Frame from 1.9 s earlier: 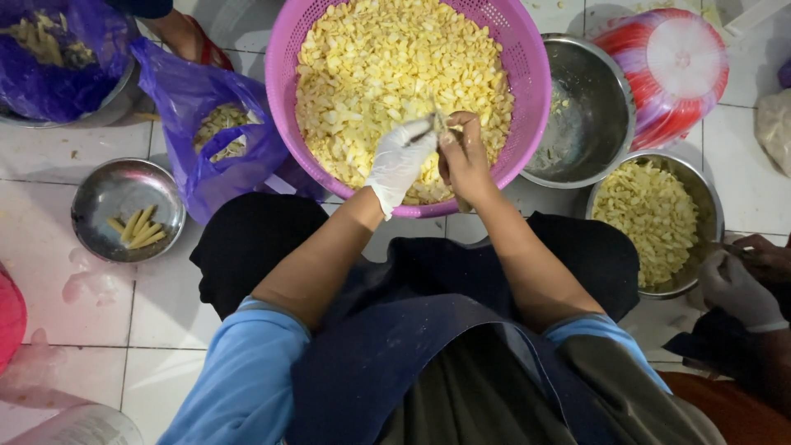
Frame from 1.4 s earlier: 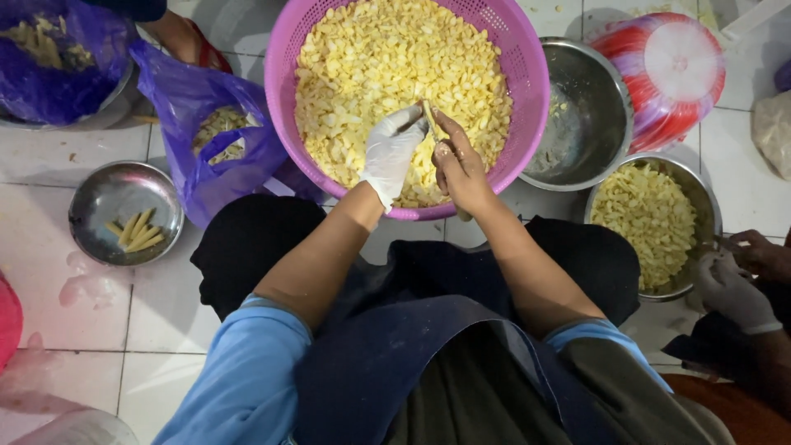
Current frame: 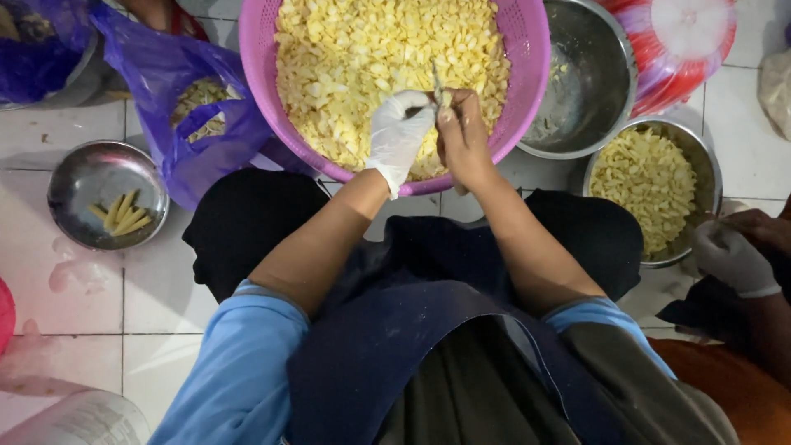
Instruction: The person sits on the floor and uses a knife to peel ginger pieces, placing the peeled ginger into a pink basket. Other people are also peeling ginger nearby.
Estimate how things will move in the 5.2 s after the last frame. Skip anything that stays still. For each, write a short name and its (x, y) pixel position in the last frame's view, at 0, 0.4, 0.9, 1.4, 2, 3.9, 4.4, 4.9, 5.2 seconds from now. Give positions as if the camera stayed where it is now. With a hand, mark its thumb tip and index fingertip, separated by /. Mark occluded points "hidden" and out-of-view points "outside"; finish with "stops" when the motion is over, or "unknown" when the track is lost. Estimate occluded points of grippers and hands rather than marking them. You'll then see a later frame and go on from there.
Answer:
small wooden-handled knife: (445, 124) (445, 121) (495, 132) (522, 137) (524, 140) (526, 129) stops
left hand: (436, 107)/(431, 98) (431, 100)/(430, 86) (423, 117)/(439, 106) (382, 76)/(392, 72) (389, 166)/(404, 157) unknown
right hand: (450, 108)/(441, 97) (445, 117)/(447, 92) (496, 92)/(495, 94) (526, 103)/(512, 91) (531, 100)/(517, 104) (532, 95)/(522, 76) (530, 97)/(524, 74) (529, 95)/(518, 89) (529, 91)/(519, 80)

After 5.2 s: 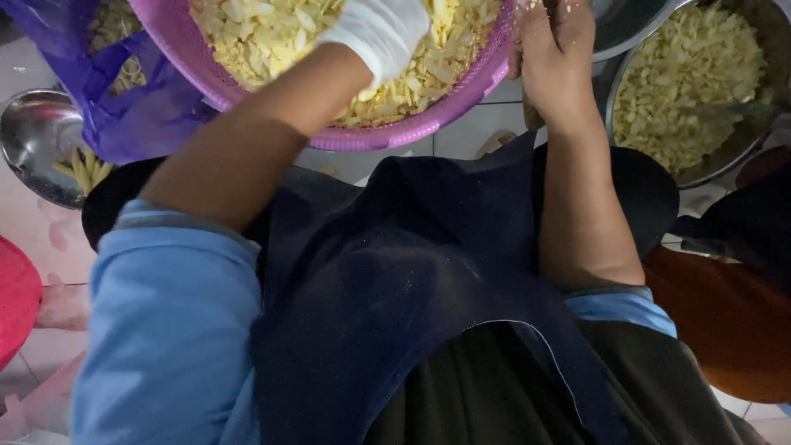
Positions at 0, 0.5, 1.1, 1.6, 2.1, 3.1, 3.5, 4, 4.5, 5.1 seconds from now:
small wooden-handled knife: (528, 72) (468, 58) (396, 62) (378, 55) (384, 63) (382, 78) (375, 57) (413, 51) (461, 33) (393, 43)
baby corn piece: hidden (376, 28) (378, 19) (370, 23) (366, 15) (364, 17) (370, 15) hidden hidden hidden
handful of whole baby corn: (84, 171) (84, 171) (84, 171) (84, 171) (84, 171) (84, 171) (84, 171) (84, 171) (84, 171) (99, 186)
left hand: (375, 47)/(385, 52) (372, 39)/(375, 28) (375, 37)/(377, 14) (369, 29)/(372, 13) (373, 21)/(375, 4) (369, 24)/(360, 0) (372, 26)/(364, 5) (326, 28)/outside (37, 158)/(39, 160) (137, 161)/(103, 147)
right hand: (531, 5)/outside (465, 29)/outside (400, 45)/(388, 7) (388, 58)/(384, 20) (389, 57)/(377, 20) (379, 54)/(369, 16) (379, 52)/(369, 20) (415, 14)/outside outside outside/(381, 22)

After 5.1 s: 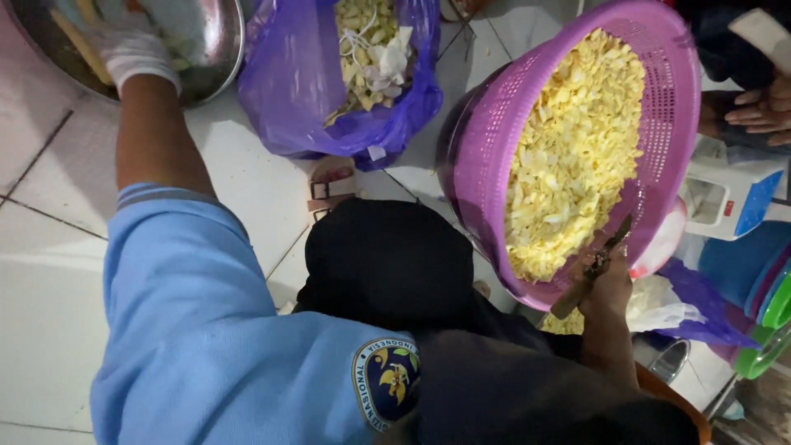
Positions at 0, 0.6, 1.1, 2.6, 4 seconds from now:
small wooden-handled knife: (596, 268) (600, 299) (646, 346) (627, 266) (627, 273)
handful of whole baby corn: (87, 43) (124, 21) (635, 307) (633, 330) (633, 330)
left hand: (162, 58)/(132, 6) (157, 44)/(128, 17) (581, 285)/(583, 263) (591, 243)/(594, 231) (593, 237)/(595, 225)
right hand: (618, 247)/(596, 252) (630, 282)/(610, 264) (686, 337)/(674, 311) (619, 270)/(633, 247) (626, 275)/(644, 250)

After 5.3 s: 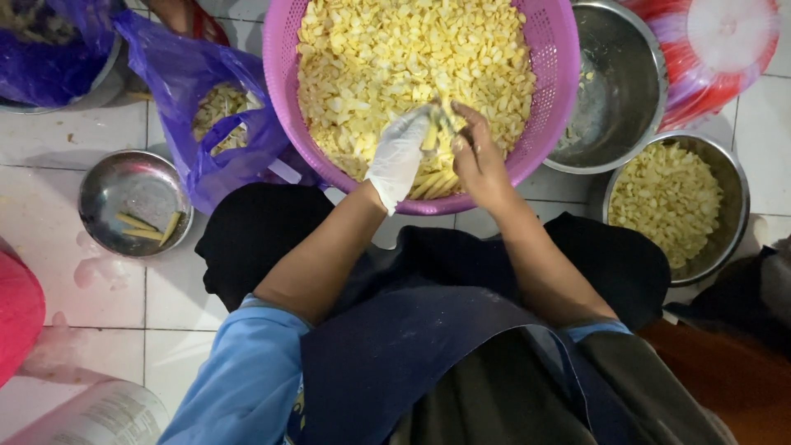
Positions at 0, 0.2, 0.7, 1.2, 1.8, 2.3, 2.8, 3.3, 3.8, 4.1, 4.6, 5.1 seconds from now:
small wooden-handled knife: (455, 136) (445, 145) (448, 143) (447, 143) (446, 139) (450, 136) (443, 141) (453, 136) (449, 134) (455, 132) (457, 134) (507, 144)
baby corn cob: (431, 132) (425, 126) (430, 117) (435, 110) (433, 108) (444, 123) (436, 109) (443, 123) (441, 115) (448, 123) (446, 122) hidden
left hand: (428, 119)/(433, 109) (424, 116)/(428, 109) (432, 118)/(433, 108) (432, 112)/(430, 102) (436, 114)/(431, 98) (448, 132)/(444, 115) (438, 110)/(434, 98) (447, 134)/(445, 116) (446, 119)/(444, 105) (449, 127)/(444, 115) (454, 125)/(447, 117) (436, 151)/(450, 149)
right hand: (457, 141)/(452, 112) (448, 145)/(445, 109) (460, 135)/(456, 113) (458, 139)/(453, 115) (455, 148)/(447, 116) (458, 137)/(455, 121) (453, 146)/(448, 110) (462, 136)/(456, 119) (459, 142)/(456, 117) (463, 131)/(464, 122) (465, 133)/(458, 118) (514, 115)/(510, 93)

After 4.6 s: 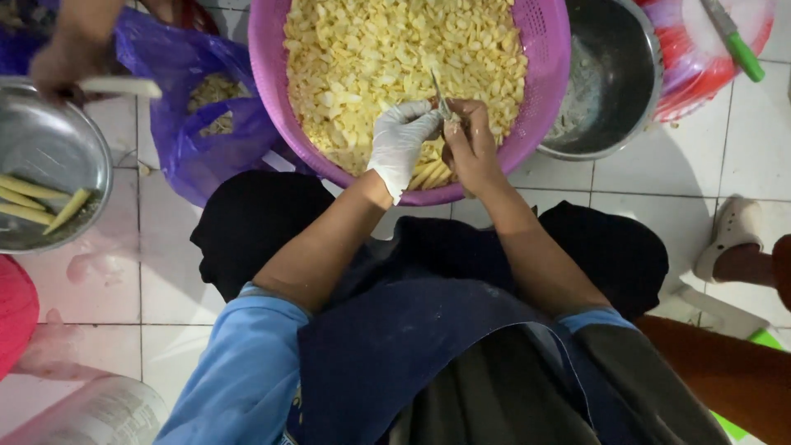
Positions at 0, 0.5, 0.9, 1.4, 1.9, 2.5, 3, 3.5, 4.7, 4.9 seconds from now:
small wooden-handled knife: (447, 121) (499, 130) (506, 133) (455, 122) (443, 127) (447, 138) (450, 134) (452, 122) (444, 131) (444, 126)
baby corn cob: hidden hidden (434, 128) (430, 130) (430, 135) (426, 135) (438, 115) (448, 121) (434, 103) (436, 112)
left hand: (445, 112)/(438, 104) (429, 139)/(443, 136) (446, 135)/(440, 145) (430, 113)/(436, 107) (430, 113)/(436, 110) (433, 123)/(435, 115) (435, 117)/(436, 108) (444, 128)/(442, 117) (434, 106)/(430, 93) (442, 115)/(436, 103)
right hand: (455, 120)/(448, 105) (505, 100)/(500, 77) (509, 102)/(502, 83) (457, 127)/(456, 98) (446, 133)/(446, 98) (443, 140)/(448, 98) (454, 135)/(453, 101) (449, 127)/(453, 111) (451, 135)/(447, 103) (450, 127)/(449, 108)

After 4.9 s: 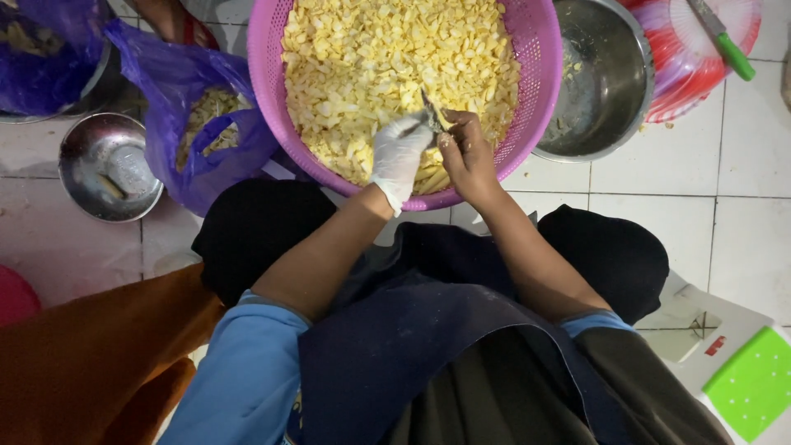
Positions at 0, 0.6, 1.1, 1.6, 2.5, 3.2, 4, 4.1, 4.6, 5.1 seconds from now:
small wooden-handled knife: (441, 133) (439, 133) (469, 157) (492, 143) (451, 132) (440, 146) (444, 137) (433, 147) (438, 139) (440, 136)
baby corn cob: hidden hidden hidden hidden (427, 149) (417, 148) (419, 141) (413, 145) (419, 130) (424, 124)
left hand: (438, 122)/(432, 111) (436, 114)/(431, 103) (430, 132)/(437, 117) (416, 175)/(423, 171) (434, 130)/(445, 118) (424, 123)/(436, 117) (426, 119)/(430, 123) (427, 117)/(430, 121) (438, 133)/(430, 116) (433, 105)/(437, 111)
right hand: (447, 134)/(445, 116) (449, 139)/(444, 115) (461, 130)/(461, 113) (494, 116)/(487, 107) (451, 134)/(453, 101) (442, 144)/(439, 106) (446, 145)/(441, 107) (439, 154)/(432, 117) (443, 146)/(438, 113) (448, 138)/(444, 109)

